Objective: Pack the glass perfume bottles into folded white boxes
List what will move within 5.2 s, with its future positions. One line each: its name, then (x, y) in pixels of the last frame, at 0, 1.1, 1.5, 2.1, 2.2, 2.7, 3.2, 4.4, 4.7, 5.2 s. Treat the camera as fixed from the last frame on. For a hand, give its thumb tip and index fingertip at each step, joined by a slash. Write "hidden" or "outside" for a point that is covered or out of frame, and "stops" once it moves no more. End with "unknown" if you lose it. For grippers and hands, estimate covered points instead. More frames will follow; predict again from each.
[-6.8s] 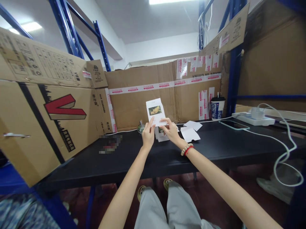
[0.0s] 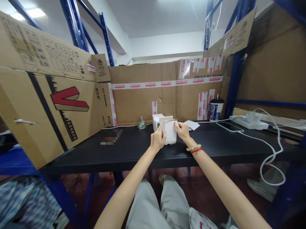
white perfume box with yellow picture: (165, 125) (165, 120) (165, 121) (165, 121) (165, 121) (165, 122) (164, 123) (156, 131) (157, 133) (170, 132)
white cardboard box insert: (170, 132) (167, 133) (168, 134) (167, 134) (168, 134) (168, 135) (167, 137) (161, 131) (162, 133) (181, 119)
left hand: (164, 131)/(164, 131) (159, 129)/(161, 133) (161, 130)/(162, 135) (160, 129)/(161, 134) (161, 129)/(161, 134) (163, 130)/(161, 135) (163, 130)/(160, 125) (153, 126)/(155, 129) (155, 127)/(158, 131) (166, 133)/(162, 122)
right hand: (175, 122)/(180, 129) (172, 122)/(171, 125) (173, 121)/(171, 125) (171, 121)/(171, 124) (171, 121)/(171, 123) (171, 122)/(172, 125) (167, 124)/(170, 127) (160, 137)/(161, 120) (158, 137)/(162, 121) (178, 118)/(181, 115)

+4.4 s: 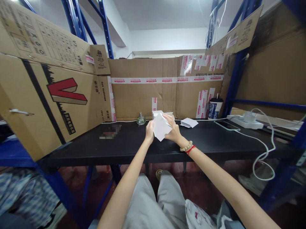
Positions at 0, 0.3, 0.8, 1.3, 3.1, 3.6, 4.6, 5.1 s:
white perfume box with yellow picture: (156, 127) (157, 128) (170, 128) (168, 126) (164, 133) stops
white cardboard box insert: (162, 127) (162, 128) (181, 116) (185, 116) hidden (174, 116) (176, 116) (172, 117)
left hand: (153, 121)/(155, 125) (155, 123)/(158, 127) (166, 129)/(162, 118) (167, 132)/(163, 120) (168, 130)/(166, 123) (166, 129)/(162, 121) stops
right hand: (160, 133)/(162, 116) (158, 133)/(163, 117) (178, 115)/(181, 112) (191, 113)/(177, 114) unknown

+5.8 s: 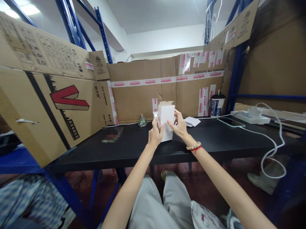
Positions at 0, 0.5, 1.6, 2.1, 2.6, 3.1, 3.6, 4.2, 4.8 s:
white perfume box with yellow picture: (166, 133) (168, 133) (163, 129) (163, 129) (164, 130) (165, 130) (164, 129) (158, 127) (165, 129)
left hand: (163, 125)/(157, 116) (162, 125)/(158, 116) (157, 123)/(158, 120) (157, 123)/(158, 122) (159, 123)/(158, 119) (159, 123)/(161, 121) (158, 123)/(160, 123) (159, 124)/(151, 120) (154, 124)/(155, 122)
right hand: (168, 120)/(172, 111) (168, 121)/(172, 109) (167, 121)/(167, 118) (167, 120)/(167, 120) (167, 120)/(165, 119) (169, 121)/(166, 121) (167, 121)/(166, 122) (159, 133)/(157, 124) (164, 123)/(160, 125)

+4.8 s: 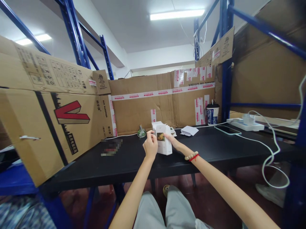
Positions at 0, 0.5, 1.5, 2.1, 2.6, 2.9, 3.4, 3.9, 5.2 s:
white perfume box with yellow picture: (164, 139) (170, 133) (169, 137) (167, 143) (169, 143) (167, 142) (167, 142) (167, 142) (161, 140)
glass perfume bottle with gold cap: hidden hidden hidden hidden hidden hidden (142, 129) (141, 132) (151, 131)
green glass perfume bottle: (141, 132) (141, 132) (141, 132) (141, 132) (141, 132) (142, 132) (148, 130) (148, 132) hidden
left hand: (153, 135)/(154, 132) (168, 144)/(166, 132) (160, 140)/(163, 136) (150, 140)/(146, 135) (140, 135)/(136, 131) (142, 131)/(139, 132) (146, 127)/(144, 129) (141, 132)/(139, 130) (152, 132)/(149, 127)
right hand: (162, 134)/(158, 135) (176, 123)/(165, 126) (166, 133)/(165, 128) (162, 143)/(167, 128) (165, 147)/(166, 129) (164, 147)/(164, 129) (164, 147)/(165, 126) (163, 143)/(167, 127) (161, 149)/(167, 137)

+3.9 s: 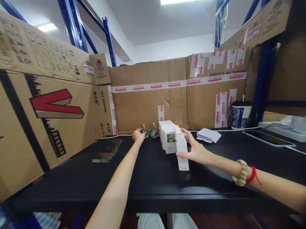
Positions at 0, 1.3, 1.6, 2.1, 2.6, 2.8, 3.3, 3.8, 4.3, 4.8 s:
white perfume box with yellow picture: (182, 151) (172, 147) (170, 149) (169, 152) (168, 154) stops
glass perfume bottle with gold cap: (144, 132) (160, 136) (170, 128) (170, 129) (169, 130) (169, 134) (166, 132) (166, 138) stops
left hand: (144, 132)/(142, 130) (162, 139)/(158, 129) (173, 131)/(172, 122) (173, 131)/(172, 122) (173, 131)/(170, 124) (172, 133)/(168, 124) (169, 133)/(165, 123) (170, 141)/(167, 134) (170, 143)/(168, 137) (168, 139)/(168, 139)
right hand: (176, 153)/(180, 128) (173, 160)/(180, 142) (172, 158)/(174, 150) (171, 160)/(171, 149) (171, 161)/(171, 151) (171, 161)/(171, 153) (170, 163)/(170, 152) stops

